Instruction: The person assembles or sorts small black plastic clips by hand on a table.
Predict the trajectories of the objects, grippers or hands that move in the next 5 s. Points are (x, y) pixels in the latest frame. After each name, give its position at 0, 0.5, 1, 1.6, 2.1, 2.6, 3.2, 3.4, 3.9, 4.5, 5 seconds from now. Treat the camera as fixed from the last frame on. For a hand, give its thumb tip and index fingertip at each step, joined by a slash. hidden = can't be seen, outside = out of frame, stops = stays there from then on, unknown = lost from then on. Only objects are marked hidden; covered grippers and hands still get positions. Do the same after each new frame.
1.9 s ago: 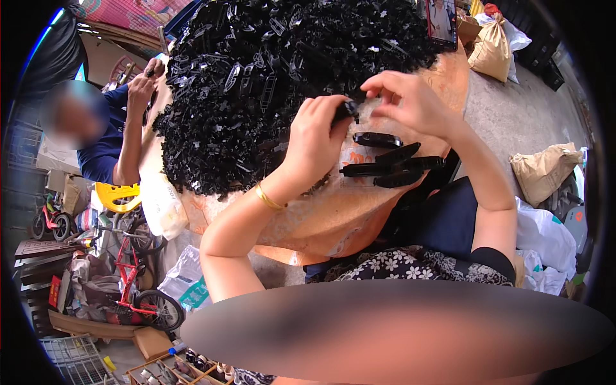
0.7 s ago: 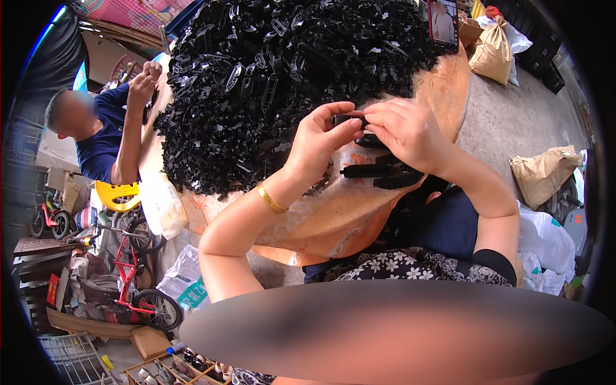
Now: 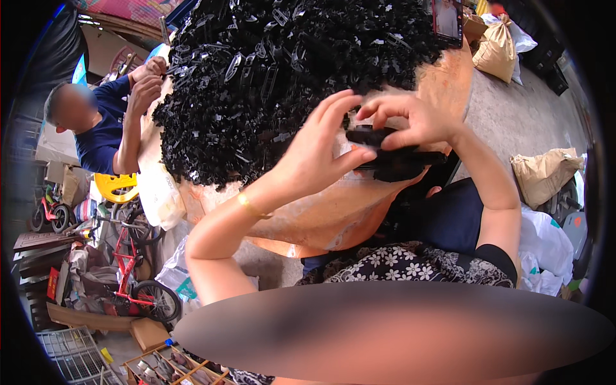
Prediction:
bunch of black hair clips: (398, 164) (388, 186) hidden hidden hidden hidden hidden hidden hidden hidden hidden
heap of black plastic clip parts: (274, 69) (281, 69) (280, 68) (282, 63) (283, 63) (286, 61) (283, 61) (283, 61) (284, 60) (279, 65) (279, 65)
black plastic hair clip: hidden hidden hidden hidden hidden hidden (369, 39) (355, 88) (337, 91) (335, 97) (333, 100)
left hand: (363, 156)/(356, 102) (328, 165)/(318, 115) (330, 138)/(327, 94) (342, 132)/(331, 93) (394, 112)/(386, 72) (301, 116)/(293, 102) (302, 63)/(293, 37) (352, 96)/(352, 72) (342, 99)/(340, 95) (330, 86)/(339, 83) (340, 89)/(341, 87)
right hand: (386, 146)/(379, 132) (401, 195)/(394, 188) (374, 154)/(364, 136) (362, 107)/(351, 88) (402, 46)/(408, 40) (401, 51)/(403, 43) (387, 45)/(388, 39) (363, 87)/(358, 75) (382, 81)/(379, 70) (368, 75)/(367, 66) (374, 101)/(369, 91)

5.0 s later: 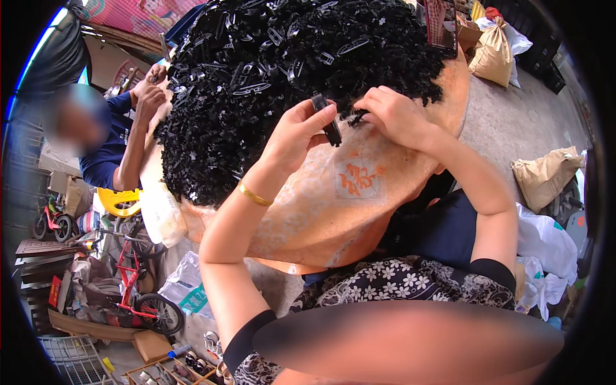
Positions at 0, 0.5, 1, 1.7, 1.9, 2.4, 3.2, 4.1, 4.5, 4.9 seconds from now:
black plastic hair clip: (326, 119) (344, 142) (347, 135) (336, 138) (346, 143) (364, 150) hidden hidden hidden hidden
black plastic hair clip: hidden hidden hidden hidden hidden hidden hidden (349, 152) (352, 138) (347, 125)
left hand: (333, 108)/(334, 105) (342, 133)/(339, 120) (341, 138)/(339, 121) (344, 138)/(336, 123) (349, 150)/(338, 126) (184, 58)/(211, 46) (244, 168)/(246, 146) (356, 145)/(351, 122) (346, 136)/(340, 116) (345, 134)/(341, 119)
right hand: (368, 117)/(362, 107) (368, 108)/(365, 98) (363, 129)/(358, 121) (365, 146)/(355, 135) (359, 157)/(348, 138) (375, 157)/(371, 143) (410, 207)/(400, 196) (365, 114)/(371, 108) (359, 127)/(361, 118) (359, 137)/(361, 124)

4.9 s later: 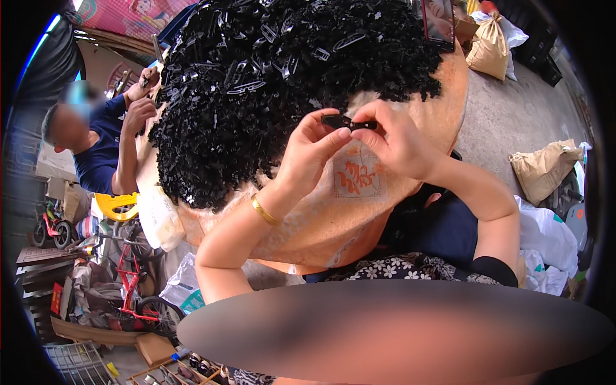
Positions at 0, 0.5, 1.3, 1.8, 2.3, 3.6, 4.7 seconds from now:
black plastic hair clip: (345, 122) (351, 136) (340, 150) (340, 158) (352, 148) (371, 169) (371, 169)
black plastic hair clip: hidden hidden hidden hidden hidden (335, 127) (351, 132)
left hand: (342, 131)/(337, 115) (348, 140)/(349, 123) (339, 126)/(354, 123) (347, 137)/(358, 148) (353, 158)/(353, 139) (338, 124)/(338, 110) (348, 137)/(349, 121)
right hand: (356, 134)/(359, 121) (363, 126)/(359, 117) (370, 135)/(364, 130) (378, 152)/(361, 149) (369, 152)/(363, 135) (388, 108)/(383, 96) (365, 122)/(368, 112)

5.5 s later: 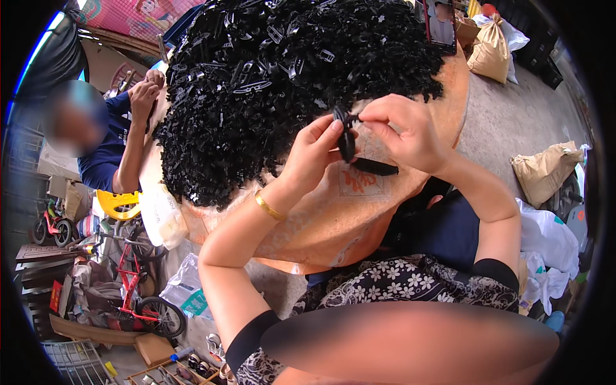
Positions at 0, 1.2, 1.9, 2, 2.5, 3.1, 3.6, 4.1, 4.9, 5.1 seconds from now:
black plastic hair clip: (345, 134) (370, 158) (367, 166) stops
black plastic hair clip: hidden hidden (336, 118) (339, 123) (354, 136) (358, 138) (353, 135) (347, 135) (355, 139) (352, 134)
left hand: (338, 121)/(350, 118) (366, 163)/(372, 146) (338, 120)/(339, 109) (338, 124)/(341, 112) (351, 140)/(350, 124) (355, 144)/(354, 127) (354, 142)/(352, 125) (340, 122)/(349, 110) (357, 150)/(357, 128) (357, 149)/(358, 127)
right hand: (369, 125)/(364, 118) (375, 62)/(364, 48) (375, 110)/(383, 98) (383, 110)/(392, 101) (379, 113)/(375, 106) (369, 129)/(367, 122) (369, 132)/(369, 125) (374, 129)/(369, 122) (368, 144)/(361, 124) (364, 128)/(357, 111)

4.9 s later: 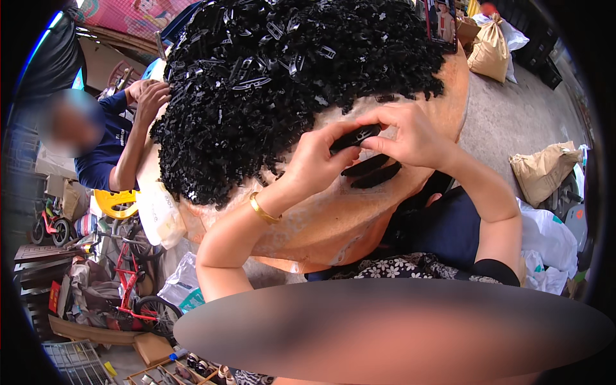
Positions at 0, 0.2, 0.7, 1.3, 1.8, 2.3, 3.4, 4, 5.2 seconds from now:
black plastic hair clip: (355, 138) (351, 133) (373, 160) (368, 163) stops
black plastic hair clip: hidden hidden hidden (328, 115) (349, 130) (354, 132) (342, 142) (349, 127) (364, 152)
left hand: (357, 149)/(357, 126) (356, 148)/(357, 125) (367, 154)/(370, 134) (336, 115)/(331, 100) (349, 130)/(350, 115) (351, 137)/(352, 120) (341, 121)/(353, 119) (351, 137)/(353, 115) (320, 99)/(315, 90)
right hand: (368, 143)/(360, 122) (364, 126)/(357, 110) (339, 51)/(337, 41) (369, 85)/(370, 83) (385, 111)/(390, 108) (374, 123)/(367, 110) (370, 134)/(363, 130) (366, 134)/(358, 113) (366, 102)/(364, 92)

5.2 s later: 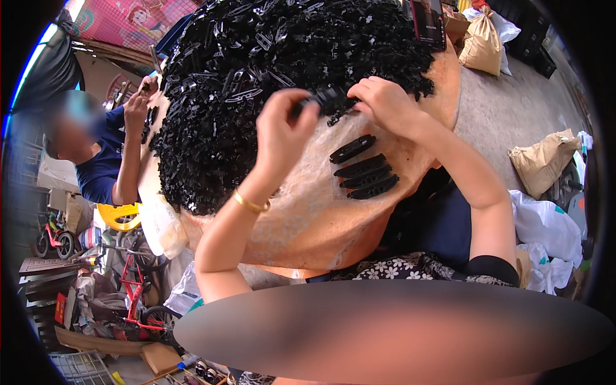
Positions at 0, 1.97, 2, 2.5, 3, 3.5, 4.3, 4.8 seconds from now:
black plastic hair clip: (319, 100) (337, 130) (337, 130) (332, 147) (336, 136) (354, 149) (359, 149) (359, 149)
black plastic hair clip: hidden hidden hidden hidden hidden hidden (262, 89) (333, 133)
left hand: (311, 106)/(306, 97) (338, 139)/(337, 124) (337, 138)/(337, 123) (326, 125)/(343, 128) (337, 150)/(339, 129) (276, 100)/(273, 84) (265, 92)/(257, 78) (332, 138)/(330, 124)
right hand: (358, 106)/(355, 95) (355, 132)/(352, 125) (355, 132)/(351, 125) (356, 146)/(344, 142) (350, 142)/(342, 125) (362, 144)/(356, 134) (361, 113)/(359, 107) (362, 114)/(362, 106)

